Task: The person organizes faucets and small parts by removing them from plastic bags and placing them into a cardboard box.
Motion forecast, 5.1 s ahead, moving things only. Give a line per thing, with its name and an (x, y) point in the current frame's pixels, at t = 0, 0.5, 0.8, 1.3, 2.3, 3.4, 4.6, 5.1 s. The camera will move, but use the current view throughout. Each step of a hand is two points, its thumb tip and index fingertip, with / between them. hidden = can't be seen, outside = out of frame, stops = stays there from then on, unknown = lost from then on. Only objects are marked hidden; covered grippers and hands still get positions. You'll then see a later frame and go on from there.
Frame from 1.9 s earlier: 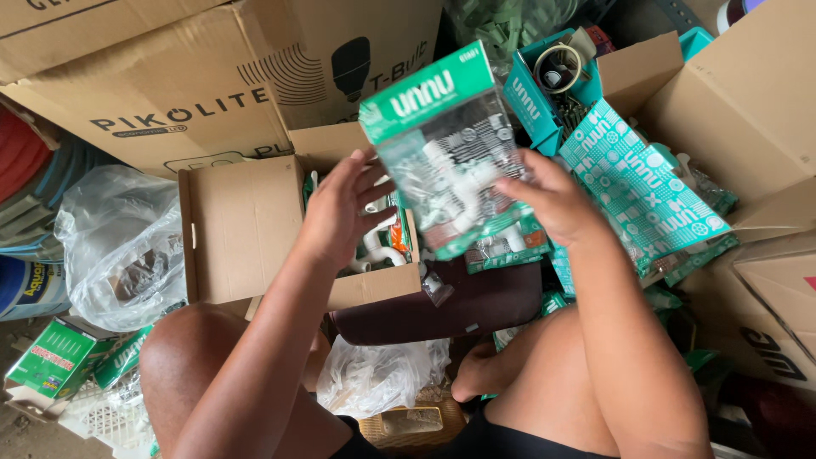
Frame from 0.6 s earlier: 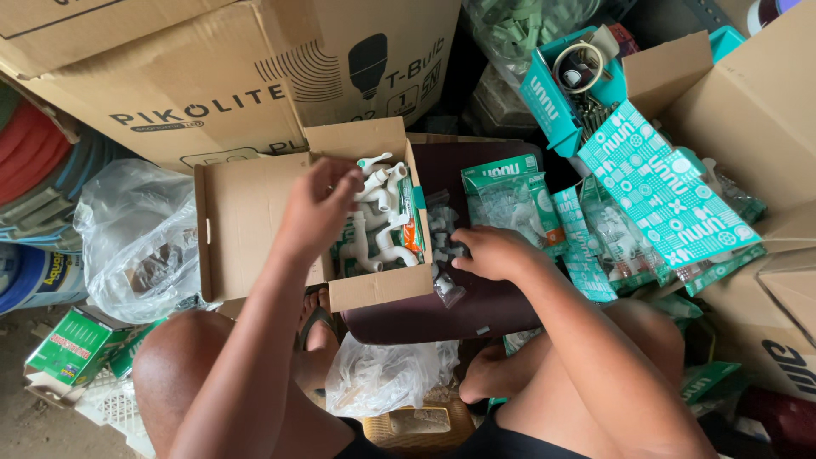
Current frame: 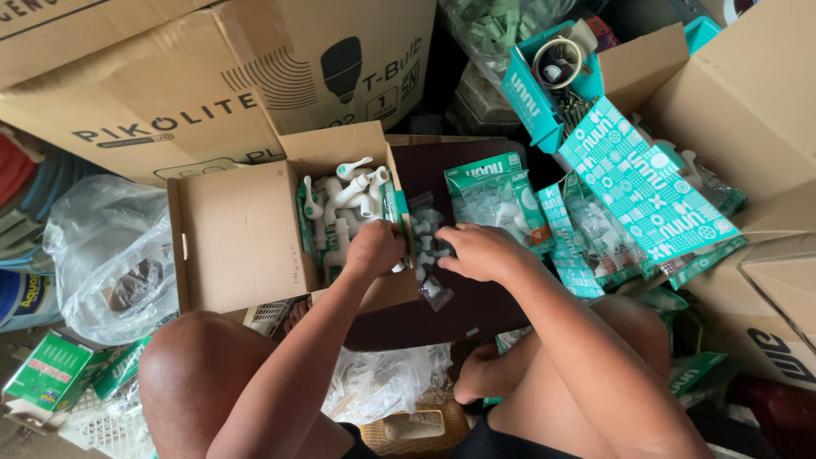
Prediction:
green and clear UNNU bag: hidden (391, 203) (353, 141) (348, 169) (421, 236) (430, 280) (418, 221) (406, 221)
left hand: (400, 248)/(396, 251) (384, 197)/(392, 203) (309, 168)/(325, 162) (281, 187)/(300, 177) (383, 231)/(390, 214) (417, 236)/(417, 224) (410, 227)/(384, 217) (390, 262)/(365, 210)
right hand: (439, 267)/(443, 246) (412, 277)/(415, 249) (409, 264)/(414, 225) (422, 218)/(428, 183) (459, 224)/(459, 226) (429, 215)/(421, 213) (425, 232)/(441, 199) (453, 206)/(459, 202)

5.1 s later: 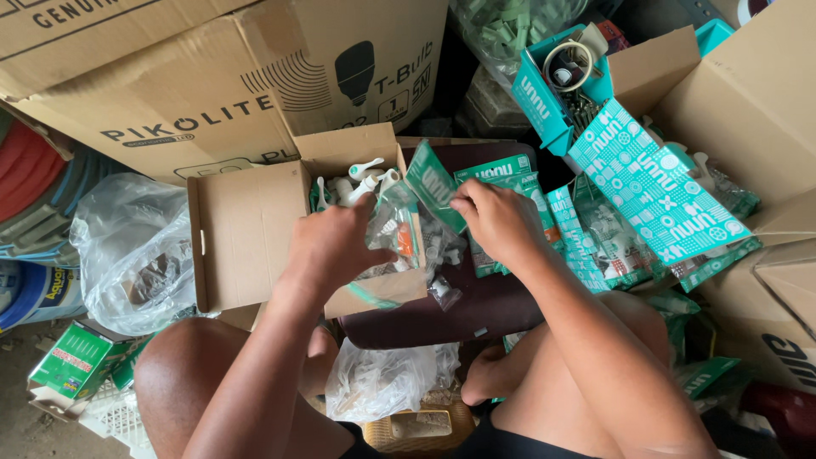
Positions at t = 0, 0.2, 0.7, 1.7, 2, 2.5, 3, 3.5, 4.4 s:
green and clear UNNU bag: (411, 223) (407, 228) (409, 223) (391, 231) (397, 225) (402, 219) (411, 267) (390, 270) (287, 193)
left hand: (395, 263)/(371, 212) (386, 270)/(368, 212) (386, 212)/(370, 203) (366, 187)/(350, 200) (362, 183)/(355, 199) (359, 183)/(331, 172) (412, 222)/(399, 221) (379, 231)/(373, 227) (260, 176)/(249, 179)
right hand: (457, 208)/(463, 205) (459, 206)/(464, 203) (466, 190)/(466, 193) (454, 221)/(472, 227) (479, 186)/(473, 197) (452, 209)/(471, 166) (435, 238)/(438, 183) (431, 228)/(429, 194) (394, 252)/(391, 250)

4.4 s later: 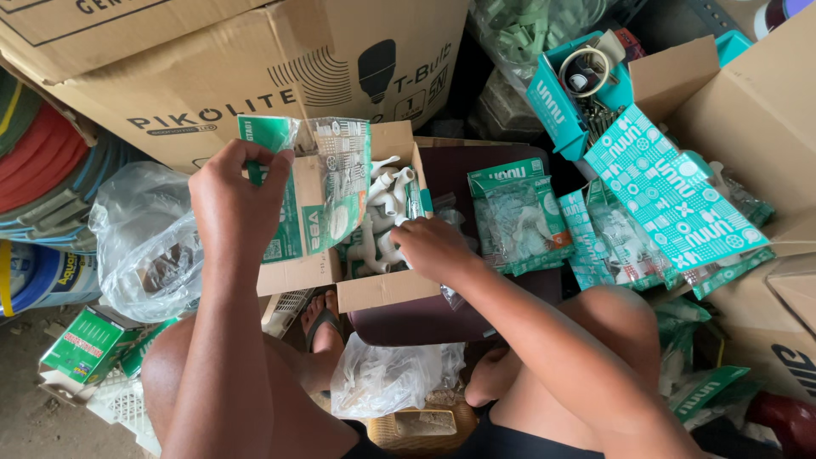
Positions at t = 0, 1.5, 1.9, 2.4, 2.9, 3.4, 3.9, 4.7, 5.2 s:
green and clear UNNU bag: (310, 185) (362, 204) (391, 209) (386, 216) (392, 227) (377, 219) (378, 217) (391, 223) (382, 264)
white plastic faucet: (389, 247) (406, 214) (414, 218) (398, 215) (405, 239) (395, 226) (397, 220) (403, 233) (407, 271)
small fitting in clear wrapper: hidden hidden hidden hidden hidden hidden hidden (427, 224) (445, 235)
left hand: (285, 167)/(274, 170) (364, 188)/(350, 197) (396, 198)/(384, 211) (386, 191)/(370, 202) (399, 198)/(382, 205) (381, 192)/(363, 197) (377, 188)/(361, 195) (396, 197)/(379, 202) (406, 237)/(398, 235)
right hand: (407, 250)/(404, 247) (415, 224)/(431, 224) (433, 198)/(440, 198) (412, 216)/(409, 198) (414, 219)/(425, 221) (441, 199)/(439, 195) (464, 257)/(466, 236) (405, 252)/(418, 214) (440, 271)/(429, 204)

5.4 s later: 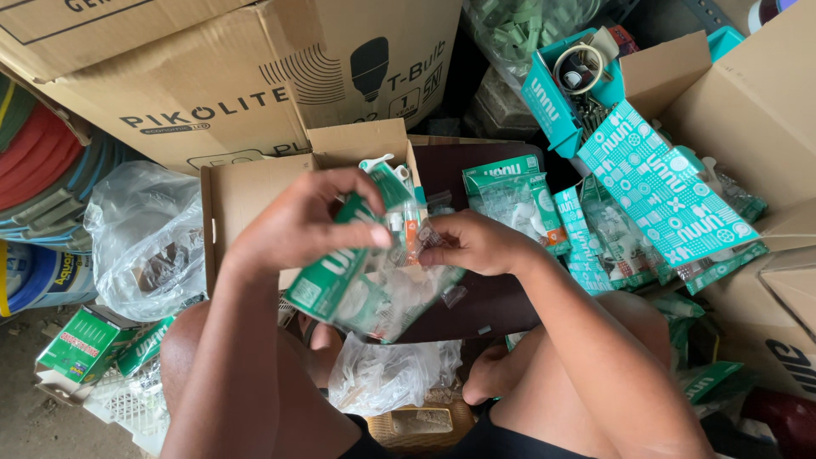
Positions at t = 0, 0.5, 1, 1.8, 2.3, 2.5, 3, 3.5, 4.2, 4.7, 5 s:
green and clear UNNU bag: (376, 261) (425, 164) (422, 172) (432, 195) (439, 193) (433, 193) (512, 132) (521, 212) (528, 193) stops
white plastic faucet: (402, 288) (421, 222) (421, 227) (424, 237) (435, 233) (432, 224) (517, 176) (526, 212) stops
small fitting in clear wrapper: (440, 212) (450, 158) (479, 230) (472, 245) (483, 239) (484, 223) hidden hidden hidden hidden hidden
left hand: (392, 246)/(383, 224) (372, 188)/(396, 177) (369, 168)/(389, 175) (370, 176)/(391, 176) (386, 178)/(400, 183) (382, 167)/(400, 166) (375, 159)/(390, 147) (371, 170)/(384, 164) (372, 198)/(374, 197) (388, 254)/(384, 234) (394, 247)/(383, 251)
right hand: (423, 263)/(419, 258) (468, 203)/(458, 194) (485, 173)/(482, 180) (476, 186)/(465, 180) (479, 181)/(470, 178) (488, 166)/(478, 167) (545, 169)/(556, 148) (519, 231)/(526, 215) (457, 255)/(467, 238) (449, 278)/(454, 261) (449, 275)/(453, 255)

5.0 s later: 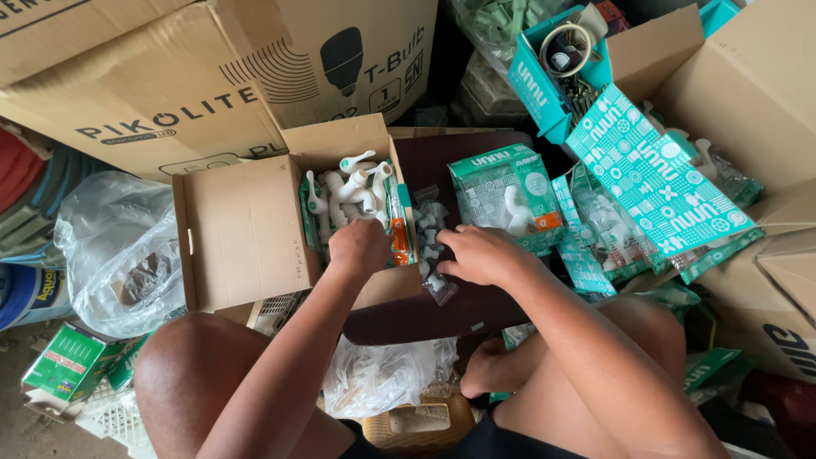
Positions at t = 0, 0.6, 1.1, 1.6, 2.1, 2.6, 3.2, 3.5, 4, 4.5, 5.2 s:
green and clear UNNU bag: hidden hidden (380, 183) (354, 162) (353, 172) (413, 207) (425, 239) (432, 249) (431, 248) (411, 255) (400, 216)
left hand: (381, 247)/(371, 251) (401, 240)/(389, 243) (380, 193)/(378, 198) (302, 163)/(302, 174) (278, 151)/(301, 160) (334, 169)/(292, 136) (394, 232)/(399, 224) (411, 223)/(404, 230) (423, 223)/(406, 231) (408, 226)/(392, 206) (426, 227)/(369, 192)
right hand: (438, 275)/(442, 253) (440, 269)/(440, 248) (441, 255)/(444, 242) (465, 344)/(457, 346) (416, 268)/(408, 191) (460, 195)/(458, 202) (471, 183)/(479, 145) (423, 226)/(441, 202) (435, 225)/(434, 219) (456, 201)/(457, 202) (430, 237)/(443, 221)

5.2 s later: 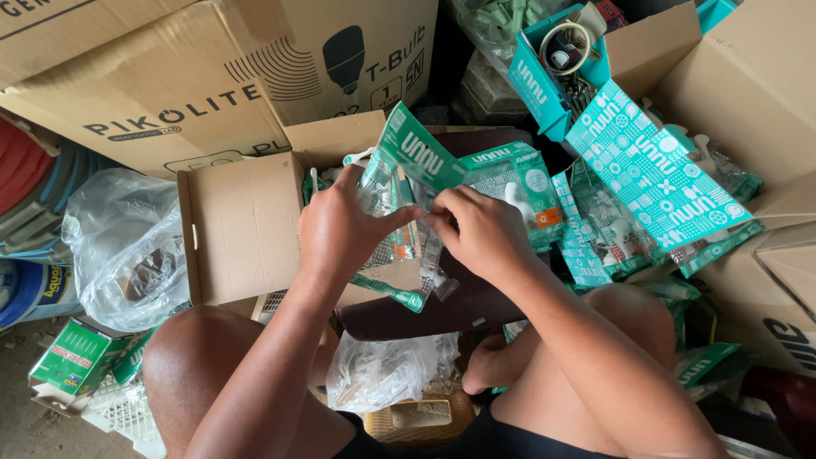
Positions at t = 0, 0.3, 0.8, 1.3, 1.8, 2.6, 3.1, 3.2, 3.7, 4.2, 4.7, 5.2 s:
green and clear UNNU bag: (402, 210) (398, 208) (403, 209) (400, 226) (416, 223) (409, 201) (421, 222) (426, 229) (340, 161) (247, 136) (264, 140) (310, 149)
white plastic faucet: (348, 247) (348, 247) (348, 247) (348, 247) (348, 247) (348, 247) (348, 247) (348, 247) (348, 247) (348, 247) (347, 239) (390, 231)
left hand: (427, 220)/(370, 187) (414, 220)/(361, 190) (417, 225)/(367, 195) (411, 238)/(367, 191) (414, 191)/(390, 209) (371, 172)/(373, 171) (377, 217)/(368, 176) (389, 222)/(369, 177) (299, 175)/(295, 176) (203, 153)/(212, 170) (249, 155)/(261, 179) (296, 170)/(306, 186)
right hand: (431, 232)/(443, 216) (425, 226)/(437, 216) (424, 216)/(431, 212) (459, 187)/(463, 188) (472, 170)/(481, 174) (456, 183)/(450, 174) (447, 179)/(448, 193) (440, 183)/(441, 198) (425, 164)/(426, 151) (372, 224)/(382, 207) (337, 273)/(357, 274) (409, 236)/(389, 229)

